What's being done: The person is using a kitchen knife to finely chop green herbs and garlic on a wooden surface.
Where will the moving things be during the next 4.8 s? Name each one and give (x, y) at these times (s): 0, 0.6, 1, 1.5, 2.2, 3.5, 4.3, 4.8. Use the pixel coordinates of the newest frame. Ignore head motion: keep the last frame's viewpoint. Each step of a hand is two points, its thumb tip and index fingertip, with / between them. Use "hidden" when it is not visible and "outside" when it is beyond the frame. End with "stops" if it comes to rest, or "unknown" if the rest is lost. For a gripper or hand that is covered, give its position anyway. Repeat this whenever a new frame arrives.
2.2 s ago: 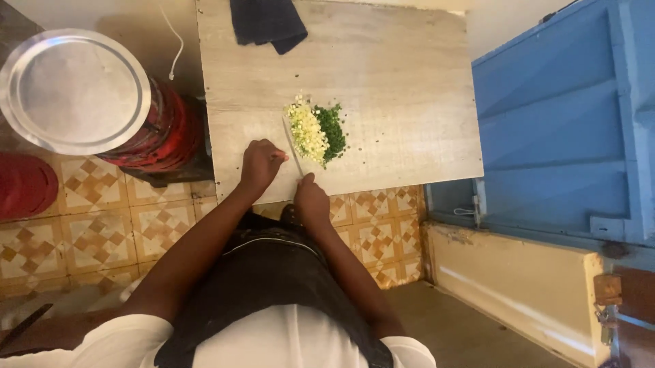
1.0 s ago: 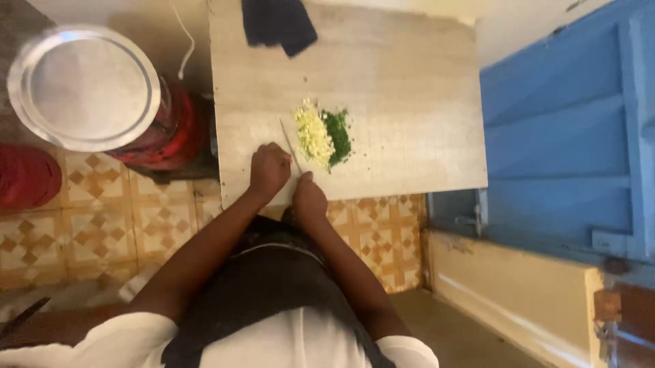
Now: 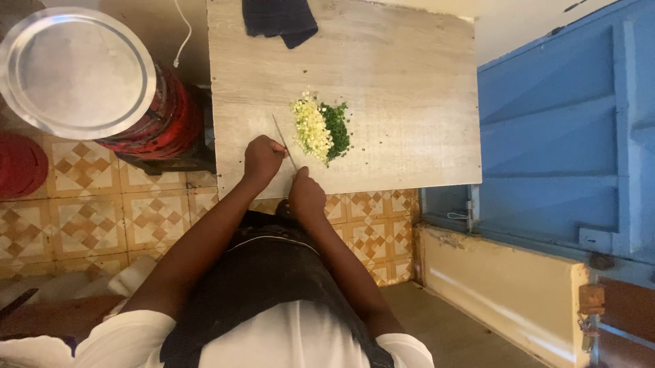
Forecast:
kitchen knife: (287, 149) (292, 159) (301, 164) (290, 159) (295, 157) (281, 157) (282, 162) (282, 168)
left hand: (287, 150)/(283, 152) (282, 150)/(281, 151) (282, 151)/(281, 151) (278, 154)/(279, 155) (277, 153)/(278, 155) (274, 151)/(275, 152) stops
right hand: (295, 179)/(300, 182) (303, 195)/(311, 181) (305, 202)/(316, 192) (296, 189)/(304, 193) (294, 199)/(305, 188) (285, 196)/(292, 192) (285, 195)/(297, 188) (287, 205)/(292, 203)

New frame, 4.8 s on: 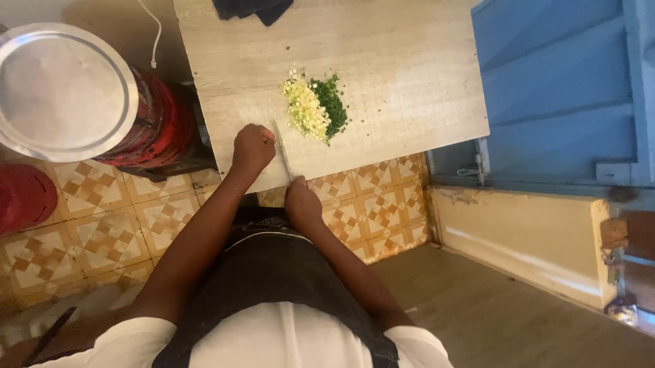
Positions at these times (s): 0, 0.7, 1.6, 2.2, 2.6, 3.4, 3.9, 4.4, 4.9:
kitchen knife: (283, 155) (279, 151) (284, 144) (276, 147) (283, 159) (273, 146) (283, 142) (273, 149) (287, 139)
right hand: (295, 191)/(300, 188) (291, 176)/(296, 178) (291, 172)/(300, 174) (285, 170)/(291, 176) (296, 187)/(308, 174) (279, 174)/(287, 179) (290, 174)/(302, 164) (279, 175)/(286, 180) (293, 168)/(301, 169)

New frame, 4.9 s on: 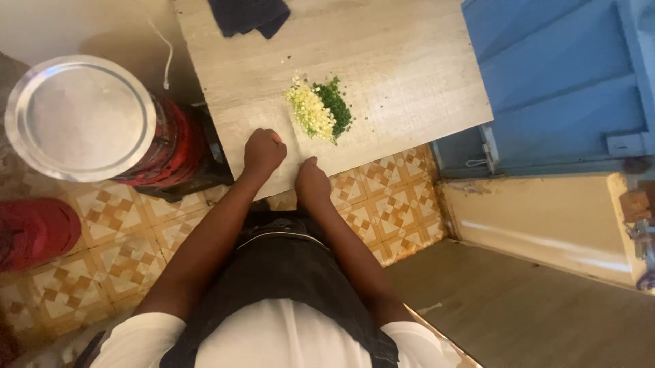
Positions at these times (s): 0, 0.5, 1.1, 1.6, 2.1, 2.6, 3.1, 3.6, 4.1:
kitchen knife: (297, 142) (306, 150) (307, 149) (323, 147) (386, 122) (379, 98) (426, 106) (362, 103) (394, 107)
left hand: (277, 145)/(279, 147) (281, 146)/(282, 141) (297, 134)/(295, 137) (287, 138)/(283, 136) (313, 106)/(313, 105) (357, 83)/(358, 77) (406, 68)/(406, 65) (442, 61)/(440, 63) (405, 74)/(397, 78)
right hand: (305, 169)/(313, 169) (310, 178)/(318, 183) (314, 185)/(326, 174) (325, 166)/(332, 170) (390, 152)/(392, 146) (378, 128)/(376, 132) (428, 136)/(427, 131) (383, 136)/(384, 141) (400, 130)/(397, 130)

